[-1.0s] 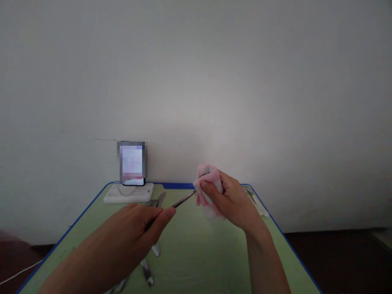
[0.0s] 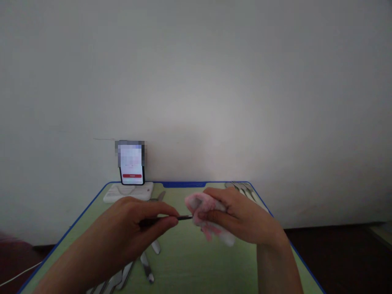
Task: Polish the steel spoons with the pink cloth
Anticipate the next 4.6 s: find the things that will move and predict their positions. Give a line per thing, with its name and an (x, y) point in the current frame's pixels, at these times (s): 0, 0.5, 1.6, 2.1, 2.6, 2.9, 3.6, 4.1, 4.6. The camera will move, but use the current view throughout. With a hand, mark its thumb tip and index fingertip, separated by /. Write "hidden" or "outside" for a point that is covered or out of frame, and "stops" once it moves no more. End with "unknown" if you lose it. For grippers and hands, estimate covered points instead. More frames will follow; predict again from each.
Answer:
steel spoon: (186, 217) (192, 189) (188, 214) (180, 206) (177, 200) (187, 194) (193, 171) (198, 182) (199, 162)
pink and white cloth: (205, 213) (214, 172) (212, 216) (206, 201) (201, 190) (206, 175) (190, 183) (209, 176) (185, 182)
right hand: (200, 210)/(200, 217) (221, 163)/(205, 162) (204, 216)/(202, 218) (196, 196)/(194, 199) (198, 175)/(192, 189) (210, 160)/(197, 169) (196, 166)/(183, 170) (218, 159)/(204, 160) (183, 174)/(177, 171)

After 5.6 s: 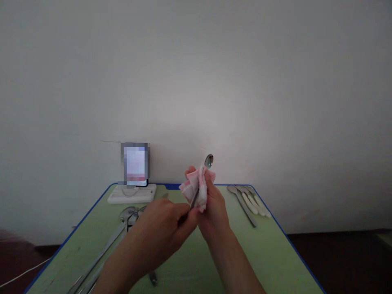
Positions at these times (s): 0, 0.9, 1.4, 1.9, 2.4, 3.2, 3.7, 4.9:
steel spoon: (196, 194) (187, 198) (191, 202) (194, 204) (199, 190) (185, 204) (187, 232) (192, 229)
pink and white cloth: (198, 186) (211, 184) (210, 192) (216, 195) (210, 180) (193, 181) (194, 202) (200, 206)
left hand: (197, 210)/(185, 233) (180, 208)/(171, 226) (183, 206)/(165, 226) (184, 205)/(167, 228) (200, 192)/(191, 214) (188, 209)/(183, 221) (181, 229)/(182, 213) (189, 240)/(185, 245)
right hand: (205, 168)/(194, 169) (204, 181)/(199, 182) (209, 194)/(203, 189) (207, 197)/(205, 200) (220, 164)/(206, 168) (194, 174)/(190, 171) (195, 191)/(190, 193) (202, 197)/(195, 197)

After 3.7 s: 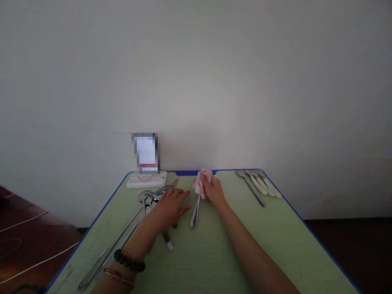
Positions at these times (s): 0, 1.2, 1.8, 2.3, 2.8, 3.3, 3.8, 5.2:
steel spoon: (197, 207) (201, 206) (199, 201) (194, 203) (194, 205) (196, 204) (198, 201) (197, 197)
pink and white cloth: (202, 182) (207, 186) (206, 186) (203, 190) (205, 194) (205, 192) (208, 195) (204, 190)
left hand: (191, 205)/(191, 193) (198, 214)/(195, 219) (196, 211)/(194, 216) (193, 209)/(195, 209) (194, 211)/(194, 213) (197, 211)/(196, 213) (195, 212)/(196, 212) (195, 207)/(196, 200)
right hand: (201, 171)/(197, 175) (209, 178)/(202, 179) (207, 178)/(202, 177) (204, 182)/(200, 181) (206, 186)/(203, 180) (206, 184)/(203, 179) (208, 190)/(203, 186) (209, 187)/(208, 181)

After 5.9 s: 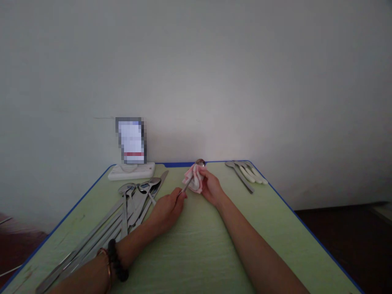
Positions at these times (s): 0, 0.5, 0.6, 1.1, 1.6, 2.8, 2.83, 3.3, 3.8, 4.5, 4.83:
steel spoon: (188, 183) (190, 185) (190, 185) (188, 193) stops
left hand: (184, 194)/(185, 200) (186, 196)/(187, 197) (185, 196)/(186, 191) (188, 204)/(188, 202) (189, 205)/(187, 204) (187, 202)/(187, 202) (187, 202)/(187, 202) (187, 203)/(189, 197) stops

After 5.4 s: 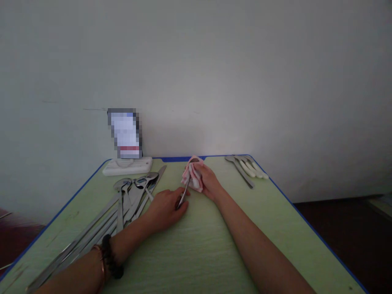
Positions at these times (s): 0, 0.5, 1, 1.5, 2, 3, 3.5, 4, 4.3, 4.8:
steel spoon: (186, 186) (188, 184) (188, 188) (186, 178) (189, 184) (187, 192) stops
left hand: (186, 201)/(188, 196) (186, 202)/(187, 196) (188, 198)/(183, 203) (183, 192)/(183, 195) (186, 200)/(185, 198) (186, 206)/(179, 210) stops
right hand: (193, 164)/(191, 165) (191, 164)/(190, 163) (198, 160)/(193, 160) (194, 160)/(190, 167) (195, 160)/(190, 162) (188, 167)/(188, 167) (191, 172)/(188, 166) stops

